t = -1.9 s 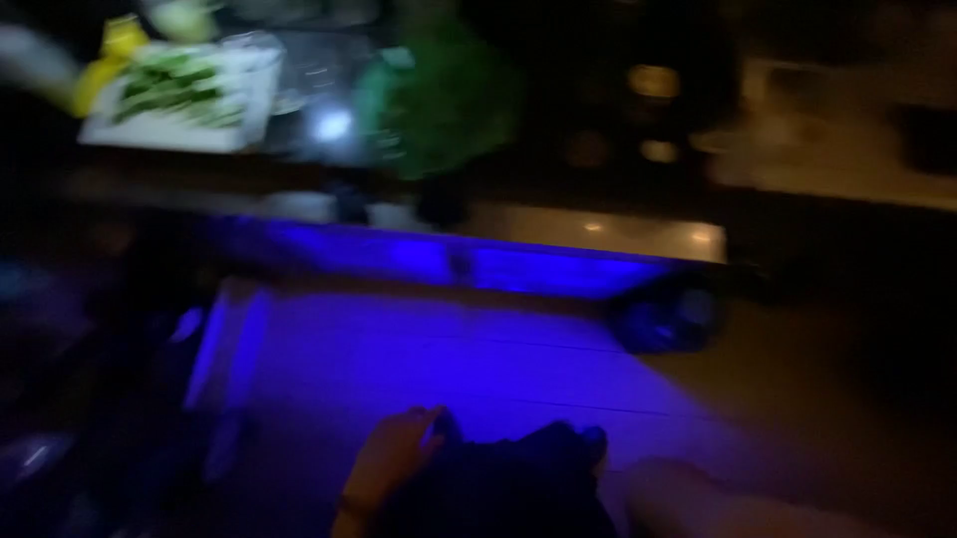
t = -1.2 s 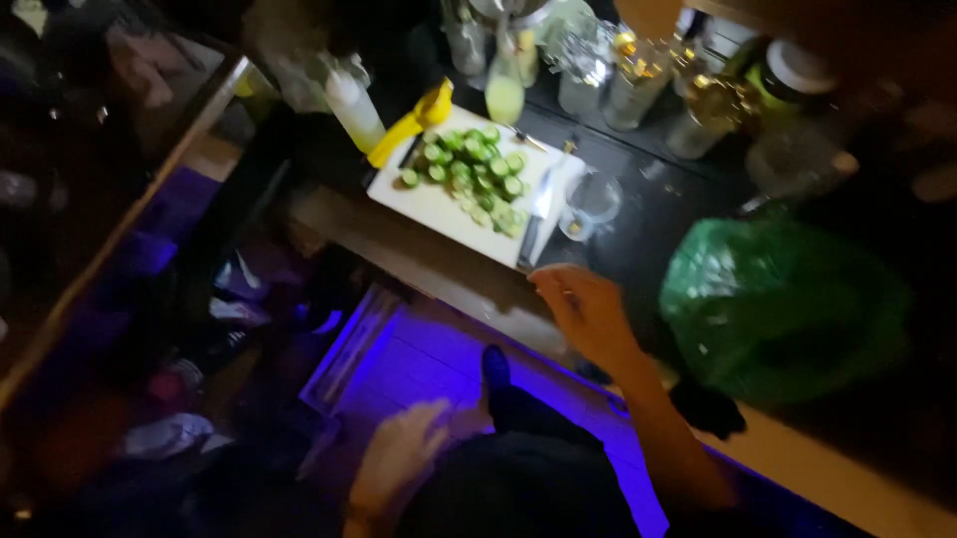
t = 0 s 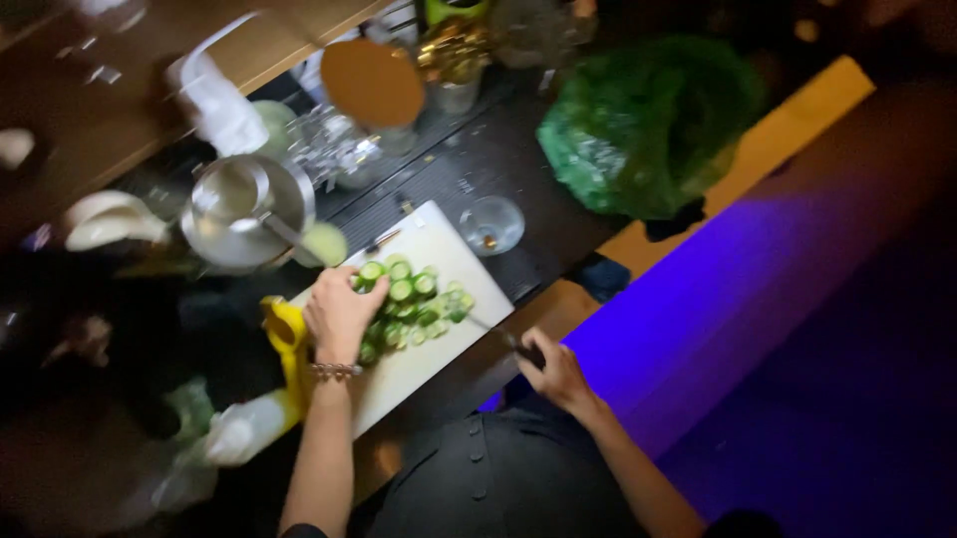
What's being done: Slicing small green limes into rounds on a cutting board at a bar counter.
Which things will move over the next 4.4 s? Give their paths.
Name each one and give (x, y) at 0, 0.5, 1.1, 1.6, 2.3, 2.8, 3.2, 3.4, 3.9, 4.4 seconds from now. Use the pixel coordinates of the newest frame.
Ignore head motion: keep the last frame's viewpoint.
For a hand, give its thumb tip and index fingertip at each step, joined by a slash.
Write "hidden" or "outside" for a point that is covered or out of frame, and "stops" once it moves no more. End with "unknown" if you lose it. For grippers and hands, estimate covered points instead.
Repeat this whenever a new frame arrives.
black-handled knife: (505, 338) (645, 389) outside outside (609, 384) (479, 398) (456, 389) (417, 404) (347, 431) (333, 424)
small green lime: hidden hidden hidden hidden hidden hidden hidden (309, 424) (281, 431) (271, 434)
left hand: (388, 281)/(360, 273) (689, 237)/(684, 233) (717, 186)/(714, 160) (584, 344)/(580, 323) (373, 363)/(379, 350) unknown
right hand: (524, 354)/(532, 344) (639, 420)/(646, 409) outside outside (608, 410)/(553, 406) (466, 427)/(436, 431) (450, 426)/(426, 432) (387, 451)/(386, 437) (369, 440)/(384, 425) (343, 430)/(366, 418)

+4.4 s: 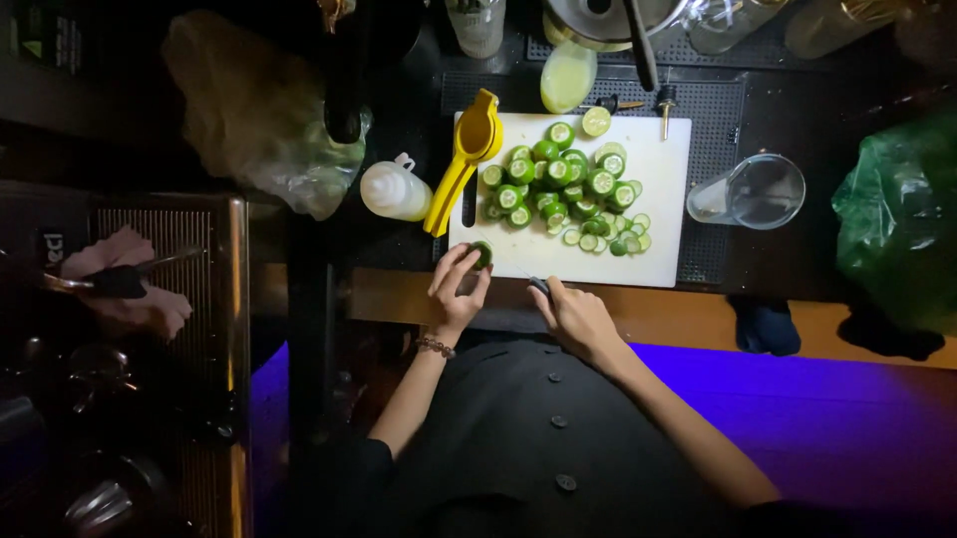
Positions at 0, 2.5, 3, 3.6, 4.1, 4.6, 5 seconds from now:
black-handled knife: (531, 282) hidden hidden hidden (525, 299) (520, 299) (516, 292)
small green lime: (478, 256) hidden hidden (456, 299) (489, 279) (479, 278) (477, 274)
right hand: (535, 293)/(555, 296) (518, 319)/(521, 315) (516, 318)/(521, 317) (500, 354)/(516, 348) (538, 324)/(554, 321) stops

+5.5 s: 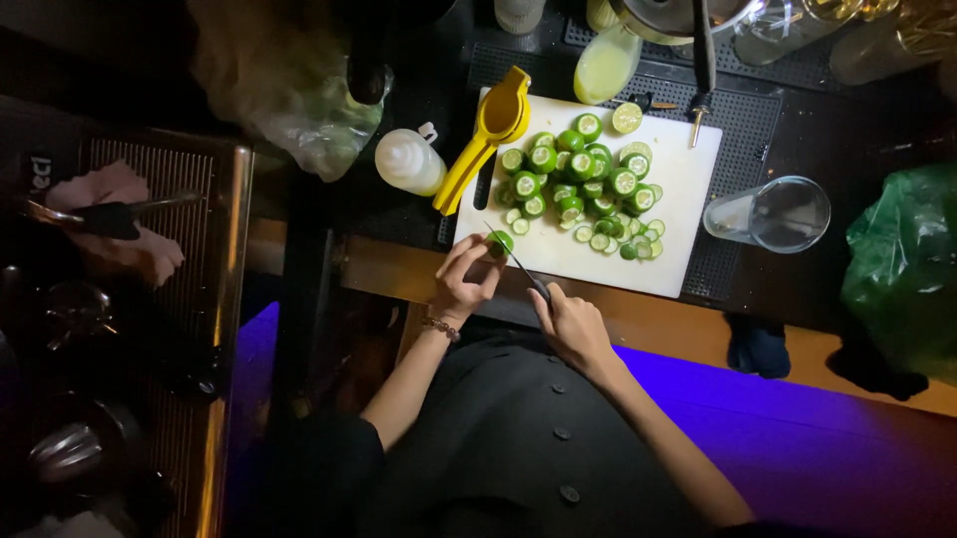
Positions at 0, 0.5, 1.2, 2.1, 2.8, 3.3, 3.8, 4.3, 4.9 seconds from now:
black-handled knife: (523, 269) (528, 282) (531, 283) (570, 314) (568, 302) (547, 300) (635, 345) (649, 403) (753, 483)
small green lime: (499, 244) (500, 244) (475, 242) (547, 207) (558, 208) (558, 208) hidden hidden hidden
trimmed lime half: hidden hidden (520, 243) (520, 243) (498, 263) (496, 262) (580, 211) hidden hidden
left hand: (500, 259)/(488, 241) (494, 254)/(487, 242) (482, 241)/(471, 226) (551, 232)/(541, 198) (505, 277)/(489, 259) (499, 278)/(491, 256) (604, 250)/(610, 219) (771, 359)/(794, 356) (893, 323)/(897, 320)
right hand: (534, 298)/(549, 301) (533, 300)/(548, 303) (539, 312)/(556, 322) (584, 347)/(601, 352) (574, 321)/(592, 326) (566, 324)/(587, 325) (638, 381)/(638, 386) (642, 426)/(626, 435) (745, 505)/(717, 499)

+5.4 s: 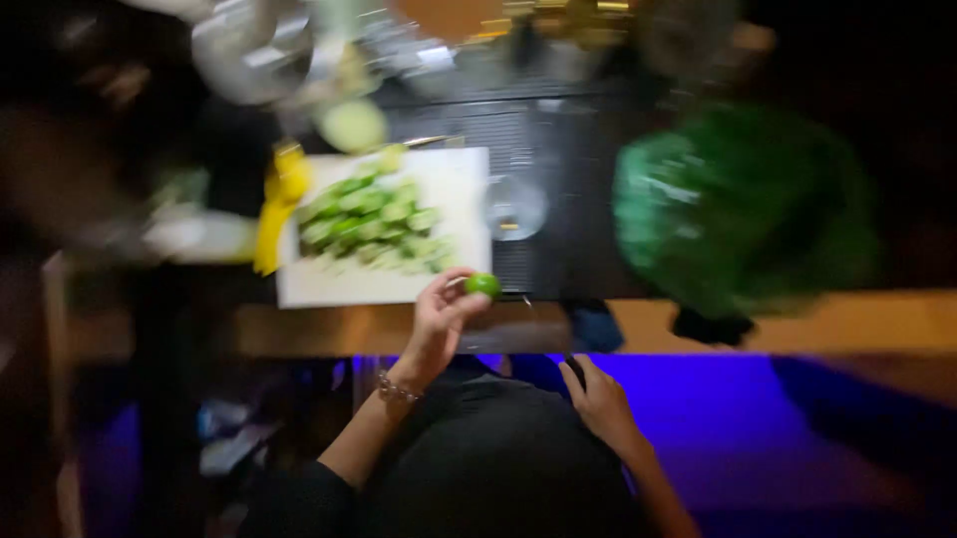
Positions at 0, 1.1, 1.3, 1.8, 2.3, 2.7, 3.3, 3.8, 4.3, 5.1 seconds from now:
black-handled knife: (576, 369) (325, 284) (339, 289) (344, 295) (343, 287) (332, 290) (342, 292) (322, 294) (330, 292) (334, 301)
small green lime: (481, 284) (302, 279) (303, 280) (294, 281) (298, 286) (299, 284) (300, 284) (301, 284) (295, 282) (292, 281)
left hand: (493, 314)/(490, 282) (300, 292)/(289, 280) (297, 290)/(287, 277) (293, 291)/(275, 281) (302, 297)/(280, 281) (295, 294)/(280, 284) (296, 298)/(282, 290) (298, 296)/(280, 290) (289, 295)/(276, 285) (292, 298)/(275, 266)
right hand: (563, 368)/(565, 360) (341, 307)/(359, 305) (352, 307)/(371, 303) (356, 313)/(372, 305) (358, 309)/(374, 309) (347, 311)/(365, 310) (361, 315)/(378, 311) (336, 316)/(357, 314) (346, 316)/(365, 310) (347, 320)/(367, 317)

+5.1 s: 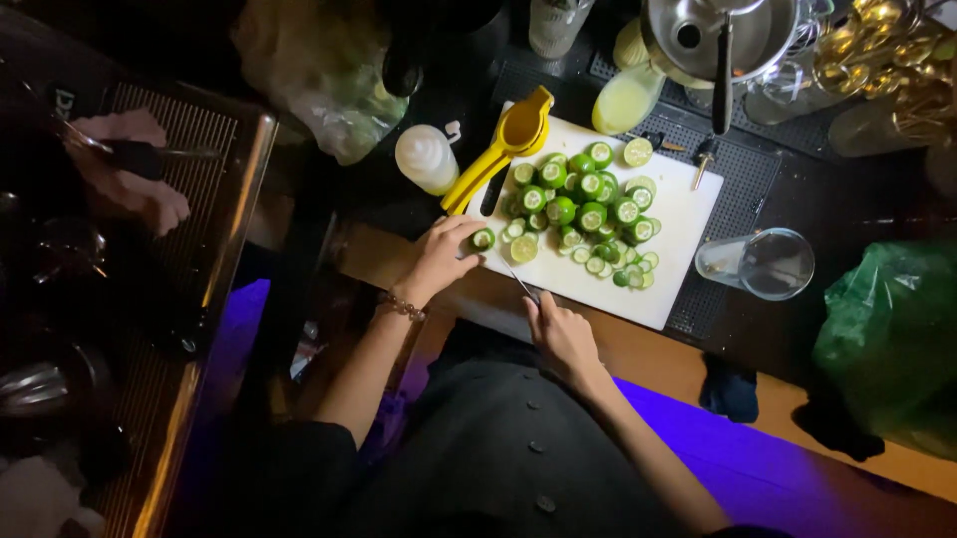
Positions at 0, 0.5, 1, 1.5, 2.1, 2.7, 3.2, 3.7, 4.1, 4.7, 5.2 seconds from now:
black-handled knife: (520, 281) (547, 311) (578, 318) (532, 297) (619, 363) (622, 457) (617, 426) (611, 389) (604, 352) (554, 302) (543, 281)
small green lime: (481, 239) (557, 214) (565, 210) (565, 210) hidden hidden hidden hidden hidden hidden hidden
small green lime: hidden hidden hidden hidden hidden hidden hidden (710, 366) (597, 300) (508, 261) (518, 263)
trimmed lime half: (522, 250) (522, 250) (520, 263) (497, 255) (589, 227) hidden hidden hidden hidden hidden hidden
left hand: (480, 258)/(483, 221) (551, 231)/(546, 197) (533, 270)/(518, 243) (494, 270)/(487, 246) (586, 249)/(578, 218) (857, 394)/(874, 396) (827, 344)/(865, 342) (705, 346)/(713, 349) (579, 311)/(587, 284) (493, 256)/(508, 253) (520, 277)/(517, 261)
right hand: (529, 306)/(544, 311) (558, 340)/(575, 347) (590, 346)/(600, 355) (545, 322)/(562, 325) (617, 398)/(620, 405) (596, 492)/(612, 477) unknown

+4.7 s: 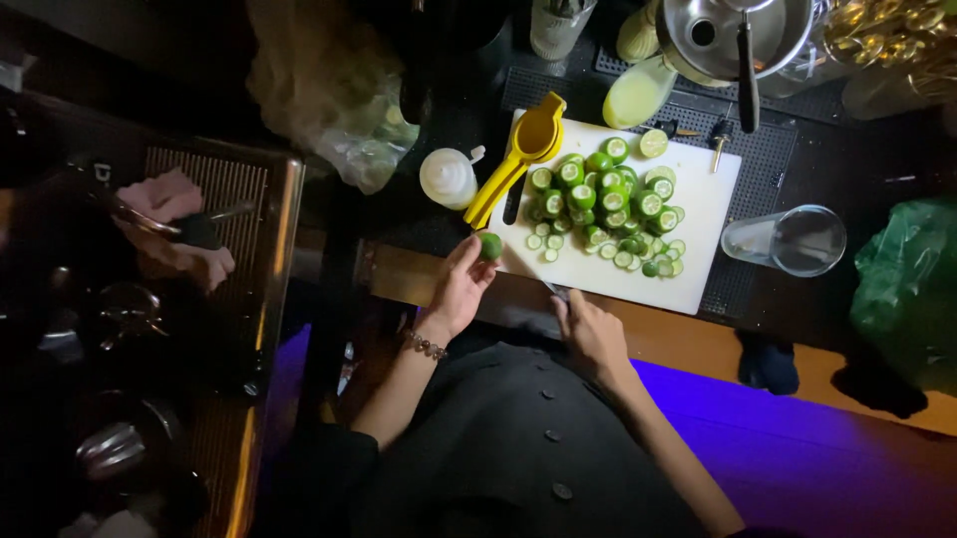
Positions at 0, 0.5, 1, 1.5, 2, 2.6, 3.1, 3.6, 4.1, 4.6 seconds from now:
black-handled knife: (543, 281) (527, 261) (537, 280) (538, 282) (532, 266) (528, 274) (536, 273) (525, 270) (521, 267) (531, 273)
left hand: (473, 242)/(489, 237) (502, 260)/(496, 244) (504, 265)/(497, 251) (506, 263)/(494, 248) (506, 264)/(497, 246) (502, 263)/(492, 248) (504, 265)/(492, 247) (498, 265)/(494, 250) (497, 258)/(492, 244) (491, 249)/(480, 225)
right hand: (557, 305)/(573, 308) (538, 290)/(551, 296) (544, 302)/(562, 306) (549, 310)/(565, 313) (545, 296)/(553, 297) (536, 301)/(550, 300) (545, 301)/(558, 307) (536, 299)/(550, 305) (529, 294)/(546, 297) (539, 299)/(551, 304)

